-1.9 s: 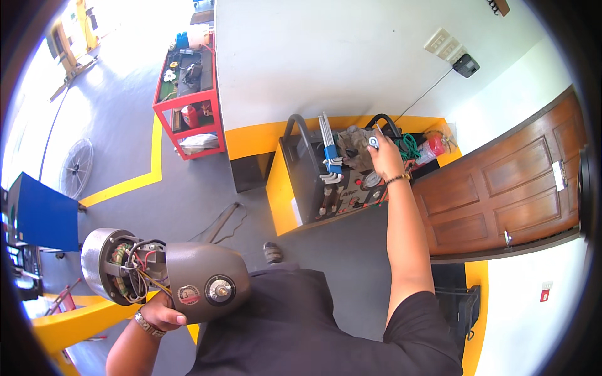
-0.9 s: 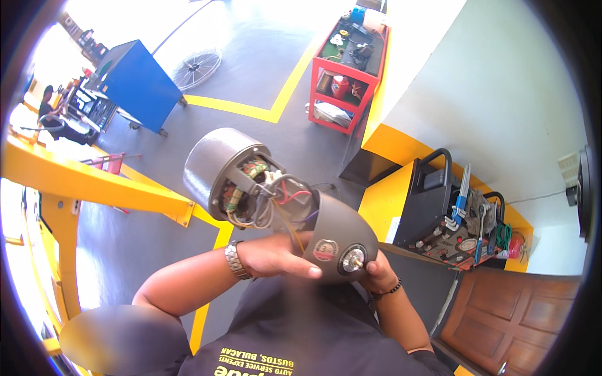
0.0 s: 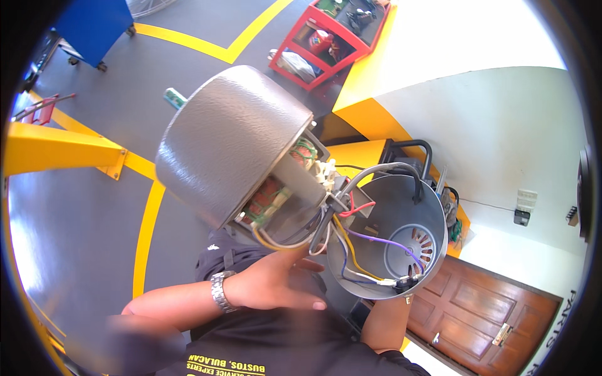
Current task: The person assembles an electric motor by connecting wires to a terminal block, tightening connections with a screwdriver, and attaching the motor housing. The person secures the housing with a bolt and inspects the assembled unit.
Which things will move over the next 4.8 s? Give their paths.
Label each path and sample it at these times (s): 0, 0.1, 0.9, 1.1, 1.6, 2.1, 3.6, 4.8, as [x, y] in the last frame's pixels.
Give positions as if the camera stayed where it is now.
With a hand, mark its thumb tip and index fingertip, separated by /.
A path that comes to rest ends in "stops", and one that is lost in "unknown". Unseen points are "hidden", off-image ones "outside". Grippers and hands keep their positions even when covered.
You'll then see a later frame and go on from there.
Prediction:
grey dome-shaped motor cover with switch: [390, 237] [392, 243] [355, 230] [361, 237] [323, 256] [340, 254] [358, 239] [338, 237]
grey electric fan motor on stand: [240, 155] [234, 158] [232, 151] [238, 152] [226, 149] [227, 149] [232, 150] [244, 147]
left hand: [320, 309]/[320, 238] [328, 311]/[333, 242] [300, 281]/[316, 238] [310, 283]/[312, 218] [291, 253]/[303, 225] [328, 278]/[332, 222] [324, 291]/[337, 233] [144, 188]/[163, 180]
right hand: [402, 288]/[407, 213] [402, 293]/[410, 215] [352, 293]/[397, 219] [378, 292]/[389, 216] [384, 259]/[348, 217] [382, 269]/[375, 210] [387, 242]/[382, 199] [365, 243]/[363, 197]

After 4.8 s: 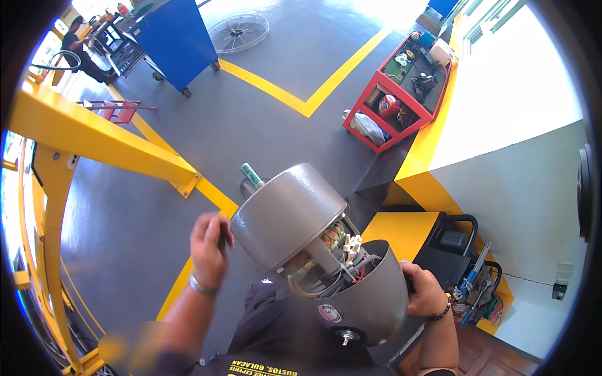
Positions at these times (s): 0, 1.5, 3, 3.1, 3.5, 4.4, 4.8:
grey dome-shaped motor cover with switch: [365, 299] [359, 280] [327, 257] [324, 256] [311, 269] [306, 256] [306, 263]
left hand: [214, 223]/[231, 220] [334, 317]/[348, 281] [289, 292]/[314, 247] [283, 292]/[311, 246] [263, 302]/[291, 251] [249, 289]/[299, 238] [249, 289]/[293, 245]
right hand: [388, 309]/[394, 268] [386, 291]/[392, 255] [378, 242]/[368, 232] [375, 244]/[365, 233] [363, 255]/[358, 247] [364, 246]/[361, 236] [365, 286]/[362, 248]

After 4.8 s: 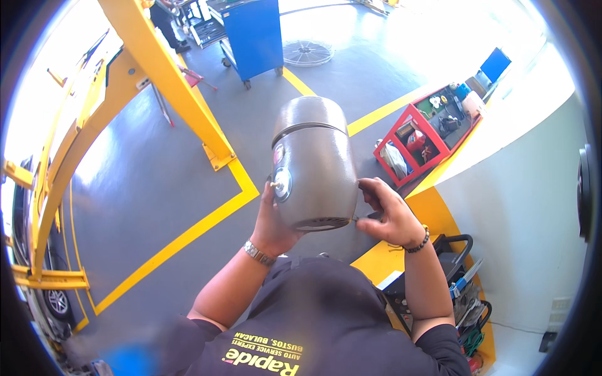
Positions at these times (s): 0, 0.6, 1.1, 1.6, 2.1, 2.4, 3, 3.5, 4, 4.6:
grey dome-shaped motor cover with switch: [315, 179] [330, 178] [333, 190] [314, 190] [308, 189] [313, 198] [331, 205] [344, 206] [348, 176] [351, 168]
grey electric fan motor on stand: [309, 115] [295, 115] [292, 114] [279, 103] [278, 96] [280, 97] [290, 105] [293, 114] [307, 111] [316, 114]
left hand: [264, 179]/[308, 172] [284, 165]/[318, 166] [288, 165]/[316, 171] [282, 168]/[287, 153] [279, 175]/[296, 122] [279, 179]/[298, 122] [284, 185]/[298, 125] [295, 186]/[295, 123] [291, 180]/[326, 124] [295, 184]/[326, 122]
right hand: [357, 218]/[361, 183] [356, 220]/[372, 170] [349, 232]/[382, 188] [287, 242]/[362, 203] [277, 239]/[345, 215] [276, 237]/[341, 213] [294, 243]/[370, 218] [315, 245]/[385, 212] [333, 231]/[386, 179] [346, 221]/[384, 165]

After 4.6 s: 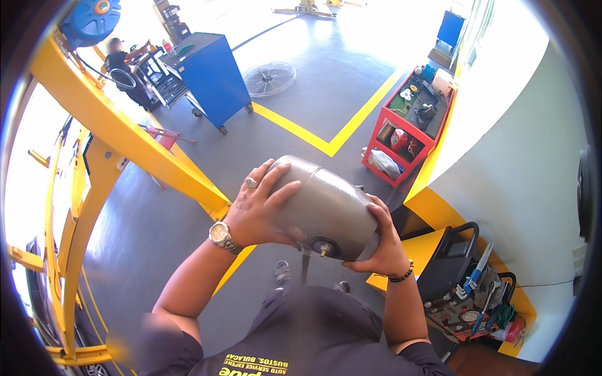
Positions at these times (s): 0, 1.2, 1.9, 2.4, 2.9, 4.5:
grey dome-shaped motor cover with switch: [337, 216] [353, 217] [352, 219] [342, 216] [324, 235] [299, 232]
grey electric fan motor on stand: [287, 186] [301, 188] [298, 191] [289, 186] stops
left hand: [291, 243]/[300, 183] [294, 239]/[312, 188] [291, 244]/[314, 194] [295, 221]/[318, 168] [313, 209]/[324, 173] [277, 234]/[314, 191]
right hand: [347, 263]/[368, 205] [348, 265]/[396, 204] [339, 263]/[393, 208] [335, 261]/[387, 201] [300, 272]/[366, 234] [296, 301]/[323, 289]

